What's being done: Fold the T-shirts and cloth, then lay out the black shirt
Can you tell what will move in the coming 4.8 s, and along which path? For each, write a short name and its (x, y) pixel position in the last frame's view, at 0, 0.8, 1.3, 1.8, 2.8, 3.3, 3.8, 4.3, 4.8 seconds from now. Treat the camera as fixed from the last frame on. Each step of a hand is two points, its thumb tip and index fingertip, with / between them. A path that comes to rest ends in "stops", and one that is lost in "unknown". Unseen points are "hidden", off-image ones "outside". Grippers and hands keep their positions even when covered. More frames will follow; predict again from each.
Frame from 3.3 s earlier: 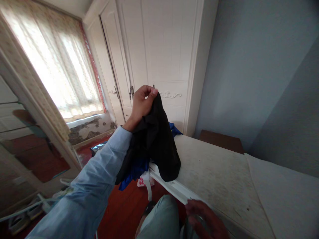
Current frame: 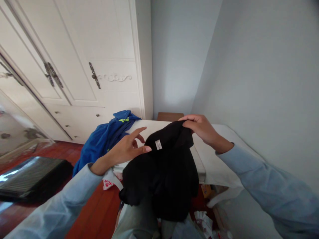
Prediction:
black button-up shirt: (162, 174) (167, 172) (168, 174) (165, 176) (156, 169) (156, 169) (148, 168) (149, 168) (145, 175)
left hand: (150, 147)/(147, 129) (152, 160)/(156, 149) (163, 166)/(158, 141) (148, 150)/(150, 150) (139, 127)/(142, 129) (141, 125)/(143, 128) (139, 124)/(142, 125) (136, 115)/(139, 115) (106, 99)/(112, 100)
right hand: (182, 124)/(176, 124) (178, 121)/(174, 119) (180, 124)/(176, 122) (182, 134)/(179, 135) (178, 135)/(177, 135) (177, 148)/(171, 137) (174, 173)/(168, 152) (179, 183)/(178, 176) (193, 171)/(190, 175)

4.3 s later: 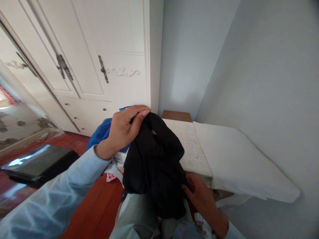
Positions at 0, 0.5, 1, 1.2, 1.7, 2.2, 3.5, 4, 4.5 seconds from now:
black button-up shirt: (155, 167) (151, 175) (173, 171) (177, 165) (185, 164) (183, 165) (174, 160) stops
left hand: (146, 111)/(148, 111) (117, 91)/(122, 93) (116, 82)/(120, 88) (136, 89)/(138, 94) (158, 115)/(157, 118) (167, 133)/(171, 131) (169, 127)/(169, 126) stops
right hand: (184, 185)/(183, 177) (200, 174)/(197, 178) (249, 118)/(246, 124) (234, 115)/(235, 120) (220, 132)/(221, 135) (187, 132)/(182, 130) (171, 129)/(169, 129) (171, 128)/(167, 126) (169, 128)/(169, 126)

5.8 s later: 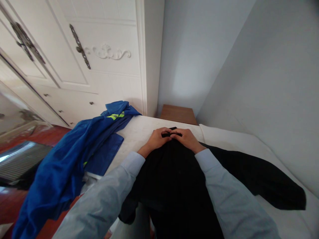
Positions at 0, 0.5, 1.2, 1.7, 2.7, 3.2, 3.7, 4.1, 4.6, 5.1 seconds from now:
left hand: (172, 139)/(173, 133) (170, 137)/(169, 132) (169, 140)/(172, 133) (169, 137)/(170, 132) (169, 136)/(171, 133) (171, 134)/(170, 134) (169, 134)/(166, 132) (172, 138)/(172, 133) stops

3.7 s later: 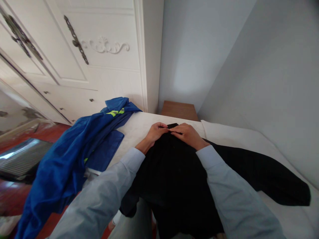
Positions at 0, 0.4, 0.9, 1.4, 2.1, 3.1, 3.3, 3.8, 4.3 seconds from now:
left hand: (169, 131)/(167, 128) (172, 134)/(172, 130) (173, 134)/(172, 131) (173, 133)/(171, 130) (173, 134)/(172, 130) (174, 132)/(174, 134) stops
right hand: (171, 134)/(167, 132) (173, 131)/(169, 131) (174, 130)/(171, 131) (174, 129)/(174, 129) (174, 129)/(172, 129) (174, 126)/(174, 126) (174, 126)/(174, 123) (174, 131)/(173, 125) (176, 131)/(173, 127)

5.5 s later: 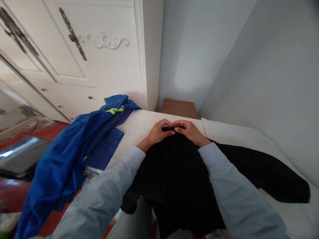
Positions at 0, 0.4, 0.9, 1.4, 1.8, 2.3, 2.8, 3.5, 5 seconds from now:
left hand: (175, 133)/(172, 127) (174, 133)/(174, 127) (173, 128)/(173, 127) (172, 126)/(170, 124) (172, 127)/(171, 124) (168, 123)/(169, 123) (153, 127)/(159, 123) (153, 127)/(159, 128) (157, 123)/(160, 122)
right hand: (174, 129)/(172, 126) (174, 131)/(174, 126) (175, 128)/(173, 127) (176, 126)/(173, 126) (174, 132)/(172, 127) (173, 132)/(171, 130) (180, 128)/(173, 122) (183, 132)/(176, 133) (175, 130)/(175, 122)

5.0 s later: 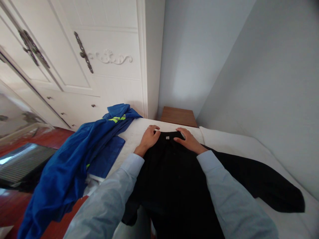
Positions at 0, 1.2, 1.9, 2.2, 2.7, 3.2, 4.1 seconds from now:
black button-up shirt: (175, 188) (175, 188) (178, 193) (186, 203) (188, 211) (189, 214) (180, 200)
left hand: (157, 131)/(160, 130) (156, 131)/(156, 129) (155, 149)/(145, 135) (139, 181)/(130, 163) (124, 197)/(133, 185) (119, 139)/(125, 139) (141, 152)/(145, 146)
right hand: (174, 139)/(175, 130) (178, 130)/(183, 134) (179, 132)/(181, 129) (200, 148)/(198, 140) (247, 171)/(246, 168) (278, 163)/(279, 165) (204, 157)/(200, 150)

